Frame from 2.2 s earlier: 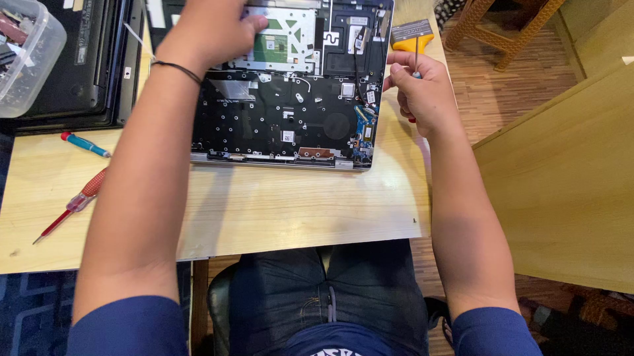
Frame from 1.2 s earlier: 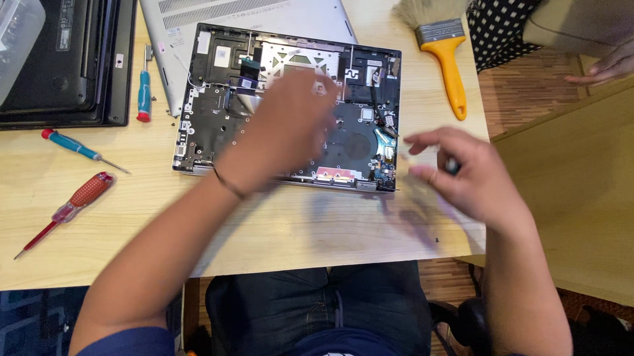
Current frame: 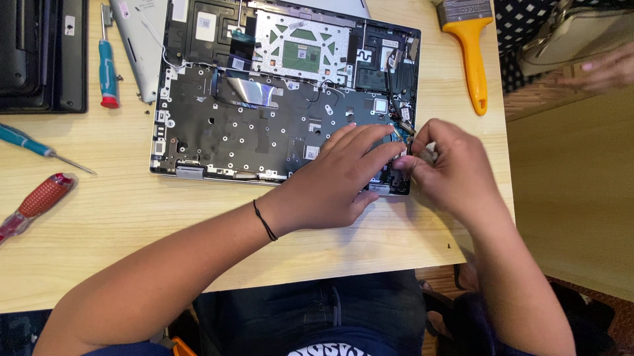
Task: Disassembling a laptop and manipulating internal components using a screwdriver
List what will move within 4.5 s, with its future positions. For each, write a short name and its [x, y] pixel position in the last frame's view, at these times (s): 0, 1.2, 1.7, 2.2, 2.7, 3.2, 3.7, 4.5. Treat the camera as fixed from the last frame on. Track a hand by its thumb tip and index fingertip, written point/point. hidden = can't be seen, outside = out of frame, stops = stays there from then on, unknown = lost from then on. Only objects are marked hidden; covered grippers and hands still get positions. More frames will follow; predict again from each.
open laptop chassis: [287, 94] [287, 94] [287, 94] [291, 96] [291, 99] [295, 103] [292, 102] [297, 103]
teal precision screwdriver with red cap: [430, 153] [421, 211] [441, 162] [422, 95] [421, 95] [450, 75] [452, 65] [444, 50]
left hand: [376, 199]/[400, 151] [391, 186]/[400, 146] [382, 195]/[390, 150] [382, 200]/[403, 160] [376, 202]/[402, 160] [376, 200]/[402, 162] [379, 201]/[404, 167] [389, 200]/[404, 154]
right hand: [399, 165]/[419, 155] [424, 184]/[406, 161] [420, 156]/[409, 139] [411, 105]/[409, 59] [409, 107]/[413, 52] [417, 75]/[424, 38] [421, 62]/[423, 33] [411, 66]/[409, 24]

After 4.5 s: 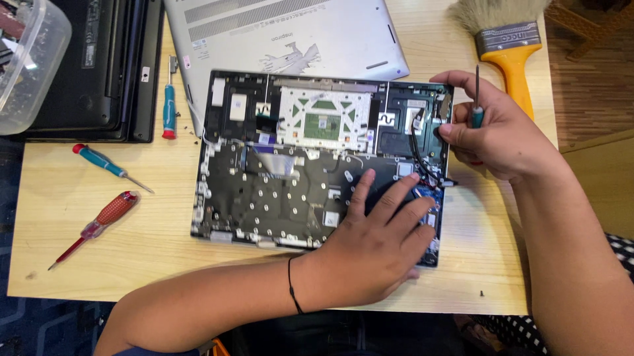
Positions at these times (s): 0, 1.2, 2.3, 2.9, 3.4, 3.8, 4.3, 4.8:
open laptop chassis: [324, 163] [323, 170] [316, 171] [290, 185] stops
teal precision screwdriver with red cap: [477, 113] [510, 147] [499, 274] [511, 282] [498, 277] [414, 211] [220, 60] [342, 94]
clear plastic tub of screws and parts: [25, 57] [25, 57] [25, 57] [25, 57] [25, 57] outside outside [272, 87]
left hand: [412, 275]/[424, 233] [397, 275]/[413, 239] [391, 271]/[396, 256] [177, 21]/[185, 22] outside/[133, 0] outside outside [196, 90]/[221, 64]
right hand: [438, 130]/[435, 86] [466, 139]/[462, 123] [466, 269]/[473, 263] [488, 260]/[477, 254] [471, 249]/[472, 246] unknown

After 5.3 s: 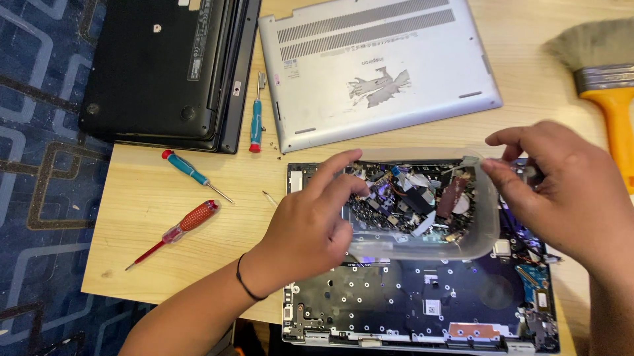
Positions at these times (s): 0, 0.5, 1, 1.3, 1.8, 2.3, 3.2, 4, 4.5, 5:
teal precision screwdriver with red cap: [529, 172] [509, 203] [511, 244] [505, 233] [491, 219] [481, 199] [470, 198] stops
clear plastic tub of screws and parts: [418, 205] [411, 212] [405, 227] [407, 226] [406, 223] stops
left hand: [335, 222]/[359, 196] [329, 223]/[341, 214] [328, 221]/[336, 226] [331, 224]/[336, 216] [338, 223]/[334, 223] [341, 219]/[342, 224] [327, 221]/[334, 221] [336, 223]/[335, 226] [340, 224]/[339, 231] [342, 227]/[342, 232]
right hand: [489, 167]/[491, 144] [486, 181]/[468, 157] [484, 210]/[469, 176] [479, 206]/[462, 171] [477, 195]/[457, 169] [475, 185]/[459, 159] [466, 186]/[455, 161] stops

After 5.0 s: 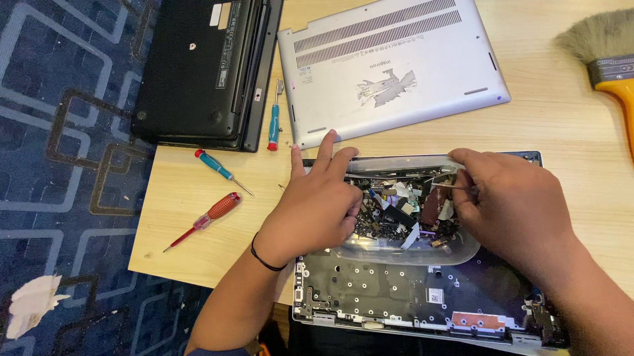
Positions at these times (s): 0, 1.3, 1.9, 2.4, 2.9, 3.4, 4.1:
teal precision screwdriver with red cap: [468, 189] [447, 203] [434, 162] [436, 155] [442, 137] [425, 153] [424, 192]
left hand: [347, 215]/[347, 220] [356, 200]/[355, 202] [351, 209]/[348, 215] [344, 219]/[349, 213] [341, 216]/[350, 215] [361, 219]/[357, 224] [368, 175]/[365, 171]
right hand: [464, 181]/[455, 156] [475, 203]/[428, 157] [479, 186]/[440, 159] [481, 180]/[443, 152] [477, 179]/[452, 136] [469, 171]/[438, 151] [454, 207]/[434, 200]

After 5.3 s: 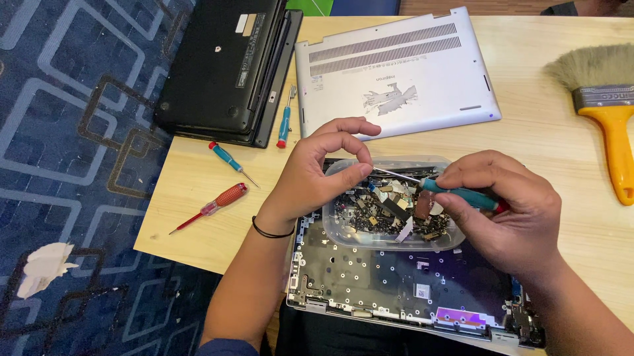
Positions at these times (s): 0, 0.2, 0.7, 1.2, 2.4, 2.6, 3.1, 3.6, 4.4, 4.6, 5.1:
teal precision screwdriver with red cap: [446, 189] [448, 190] [629, 117] outside outside outside outside [625, 337] [603, 348] [605, 346] [600, 343]
left hand: [369, 165]/[367, 166] [374, 171]/[369, 174] [399, 199]/[389, 192] [527, 335]/[527, 331] [524, 300]/[534, 306] [495, 297]/[535, 314] [499, 308]/[526, 319] [499, 305]/[526, 316] [587, 355]/[562, 315] [563, 327]/[566, 320] [569, 337]/[561, 314]
right hand: [436, 195]/[444, 187] [441, 195]/[445, 184] [614, 141]/outside outside outside outside outside [618, 338]/outside [573, 343]/[581, 319] outside/[587, 315] outside/[575, 334]

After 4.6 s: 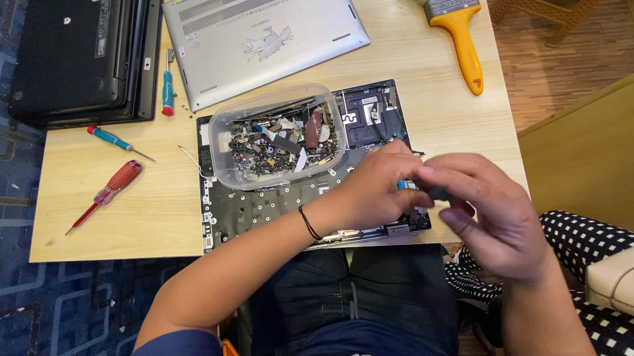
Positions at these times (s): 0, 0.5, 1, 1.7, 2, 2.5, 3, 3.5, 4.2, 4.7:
teal precision screwdriver with red cap: [439, 195] [437, 195] [435, 195] [467, 177] [453, 179] [456, 179] [485, 175] [490, 172] [497, 153] [477, 136]
left hand: [432, 204]/[433, 197] [433, 208]/[423, 190] [432, 202]/[432, 176] [420, 186]/[434, 176] [404, 201]/[407, 195] [404, 206]/[410, 200] [411, 204]/[410, 206] [399, 210]/[406, 194] [155, 78]/[162, 78] [155, 106]/[155, 106]
right hand: [443, 211]/[423, 174] [446, 206]/[418, 193] [446, 203]/[430, 181] [483, 180]/[494, 148] [466, 177]/[472, 149] [466, 177]/[472, 149] [503, 173]/[515, 140] [511, 169]/[527, 132] [514, 143]/[537, 149] [482, 145]/[498, 135]

